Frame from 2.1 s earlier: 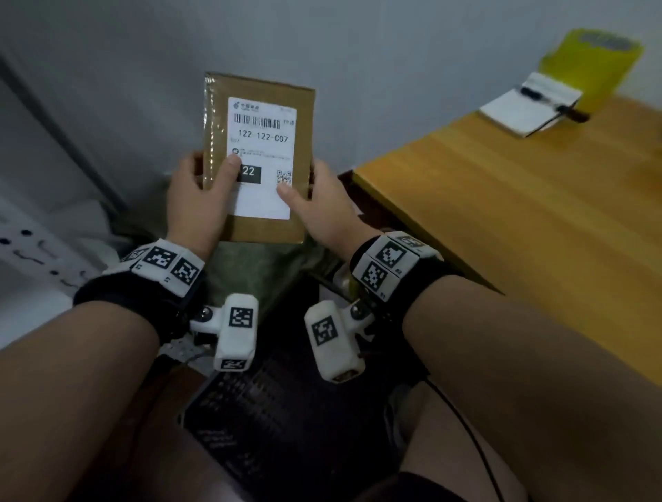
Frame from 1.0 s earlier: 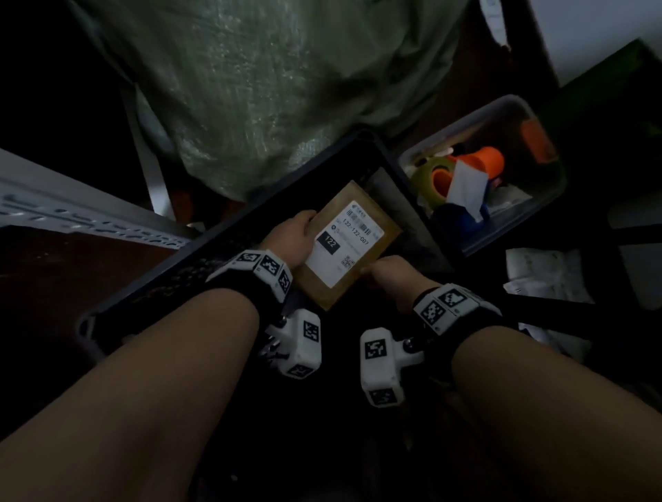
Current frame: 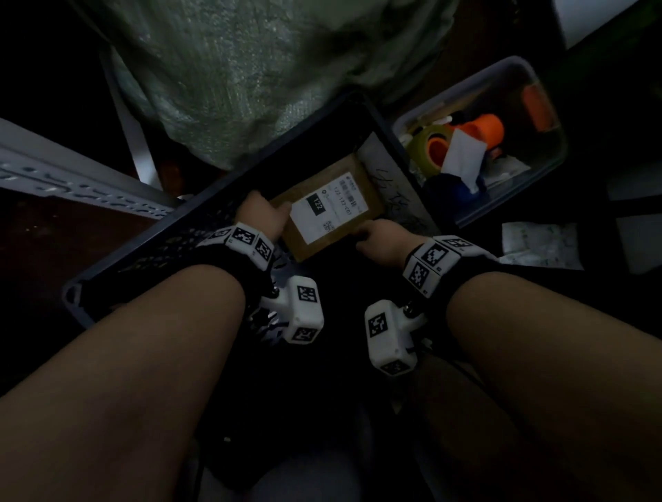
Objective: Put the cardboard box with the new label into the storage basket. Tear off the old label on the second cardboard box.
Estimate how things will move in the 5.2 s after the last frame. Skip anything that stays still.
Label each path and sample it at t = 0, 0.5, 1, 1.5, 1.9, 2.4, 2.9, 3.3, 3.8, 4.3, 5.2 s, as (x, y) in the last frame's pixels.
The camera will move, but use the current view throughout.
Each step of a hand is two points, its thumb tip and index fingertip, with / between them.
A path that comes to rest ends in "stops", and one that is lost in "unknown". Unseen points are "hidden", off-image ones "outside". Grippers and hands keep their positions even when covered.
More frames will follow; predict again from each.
left hand: (287, 200)/(262, 198) (341, 108)/(326, 115) unknown
right hand: (358, 242)/(355, 237) (427, 236)/(408, 238) unknown

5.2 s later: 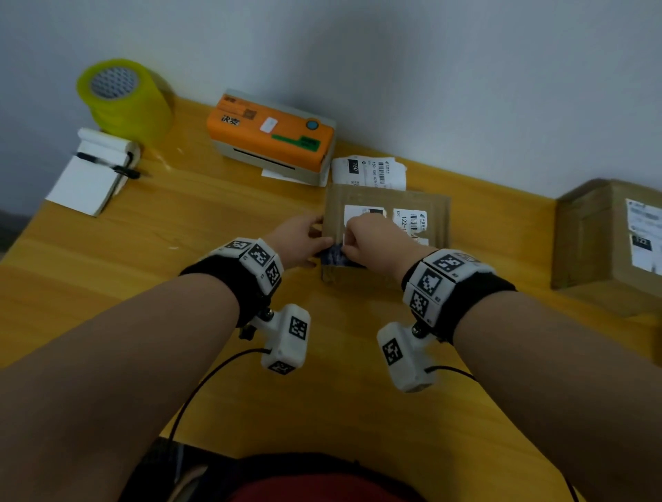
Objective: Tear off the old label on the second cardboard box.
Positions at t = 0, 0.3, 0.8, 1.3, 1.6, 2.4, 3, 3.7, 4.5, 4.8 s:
cardboard box with blue printed tape: (386, 230) (386, 229) (387, 229) (374, 223) (374, 223) (372, 222) (373, 225) (376, 226) (376, 232) (373, 232)
torn white label strip: outside outside outside outside outside outside outside (343, 225) (379, 230) (399, 227)
left hand: (331, 238)/(330, 219) (332, 239)/(320, 252) (329, 237)/(327, 247) (320, 238)/(315, 200) (317, 240)/(319, 202) (318, 241)/(318, 206) (315, 244)/(316, 204) stops
right hand: (342, 242)/(348, 240) (348, 243)/(359, 247) (350, 234)/(349, 233) (330, 233)/(334, 226) (329, 229)/(332, 224) (331, 231)/(336, 232) (331, 232)/(338, 216) (337, 224)/(344, 234) (392, 219)/(391, 227) (417, 221)/(418, 229)

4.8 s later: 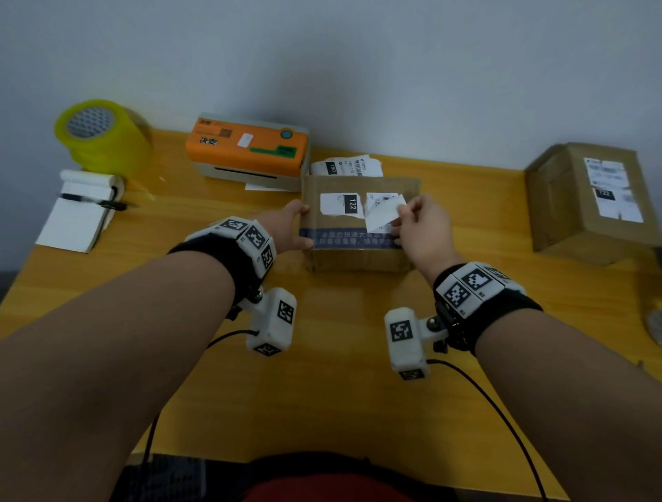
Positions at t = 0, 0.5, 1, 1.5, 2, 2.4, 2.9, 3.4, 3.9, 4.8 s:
cardboard box with blue printed tape: (359, 223) (361, 223) (364, 222) (365, 222) (366, 219) (366, 219) (362, 215) (361, 216) (361, 225) (345, 242)
torn white label strip: (383, 212) (395, 214) (397, 201) (422, 195) (439, 157) (346, 208) (253, 255) (264, 264) hidden hidden
left hand: (312, 243)/(304, 206) (323, 237)/(316, 195) (352, 241)/(356, 205) (350, 241)/(354, 205) (354, 238)/(356, 202) (335, 170)/(339, 204) (251, 249)/(249, 240) (250, 272)/(251, 264) (302, 227)/(293, 203) (312, 241)/(306, 190)
right hand: (398, 204)/(400, 211) (413, 200)/(415, 209) (411, 177)/(416, 185) (452, 167)/(450, 175) (465, 150)/(467, 152) (358, 202)/(357, 203) (312, 239)/(296, 226) (333, 217)/(326, 207) (336, 221)/(354, 191) (334, 228)/(311, 204)

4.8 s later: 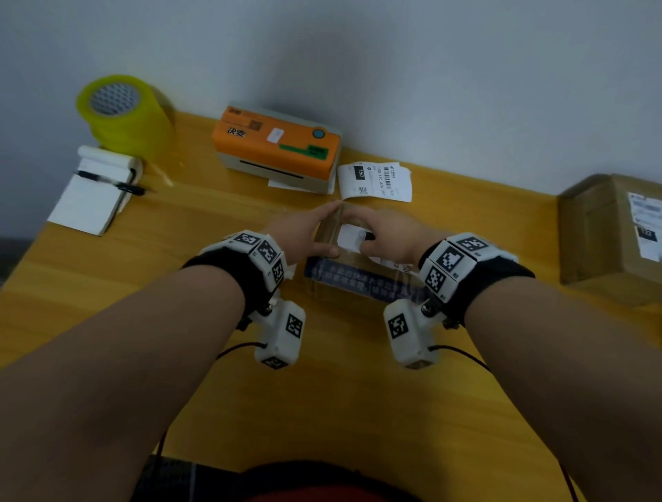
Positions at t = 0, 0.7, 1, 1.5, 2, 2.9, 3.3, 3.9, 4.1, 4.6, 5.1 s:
torn label piece with black 122 square: (355, 238) (355, 238) (352, 240) (351, 241) (348, 241) (346, 241) (361, 243) (351, 243) (356, 246) (367, 250) (365, 251)
left hand: (338, 252)/(337, 197) (339, 251)/(333, 203) (339, 252)/(333, 205) (338, 252)/(332, 205) (338, 252)/(332, 205) (338, 251)/(332, 203) (339, 251)/(333, 204) (338, 253)/(332, 204) (337, 251)/(332, 203) (339, 250)/(333, 202) (355, 272)/(349, 214)
right hand: (363, 241)/(341, 212) (356, 238)/(343, 221) (348, 227)/(343, 221) (348, 227)/(340, 219) (344, 224)/(343, 223) (345, 226)/(345, 214) (370, 234)/(368, 221) (348, 228)/(352, 226) (356, 231)/(359, 233) (372, 240)/(372, 244) (363, 240)/(365, 242)

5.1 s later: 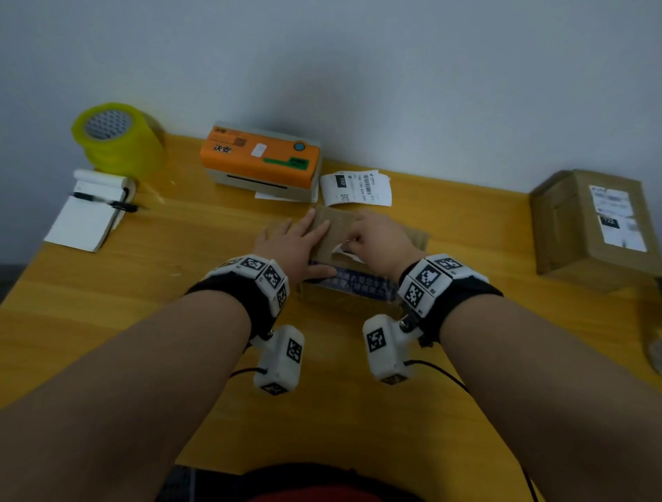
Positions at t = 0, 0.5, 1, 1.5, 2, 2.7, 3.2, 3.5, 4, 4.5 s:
torn label piece with black 122 square: (345, 250) (355, 251) (375, 252) (383, 247) (273, 262) (261, 283) hidden hidden hidden hidden
left hand: (337, 271)/(329, 218) (337, 272)/(328, 220) (335, 272)/(328, 219) (344, 262)/(333, 225) (272, 251)/(264, 256) (262, 274)/(243, 256) (314, 225)/(313, 210) (358, 258)/(360, 223) stops
right hand: (342, 240)/(346, 243) (362, 255)/(353, 250) (381, 238)/(375, 239) (387, 233)/(391, 232) (306, 244)/(316, 245) (326, 241)/(327, 225) (384, 239)/(376, 230) (378, 238)/(369, 233) (374, 238)/(368, 234) (370, 235)/(368, 235)

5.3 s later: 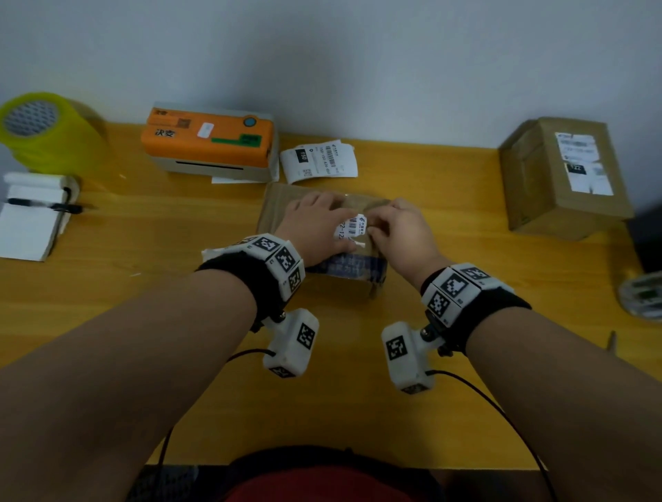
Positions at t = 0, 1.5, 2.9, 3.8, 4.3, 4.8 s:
torn label piece with barcode: (352, 227) (341, 228) (339, 229) (330, 238) stops
left hand: (357, 242)/(358, 205) (341, 249)/(344, 202) (329, 245)/(318, 194) (319, 253)/(315, 196) stops
right hand: (372, 226)/(365, 216) (359, 213)/(364, 216) (345, 222)/(351, 212) (339, 225)/(342, 231) (345, 231)/(347, 231) (331, 225)/(332, 223)

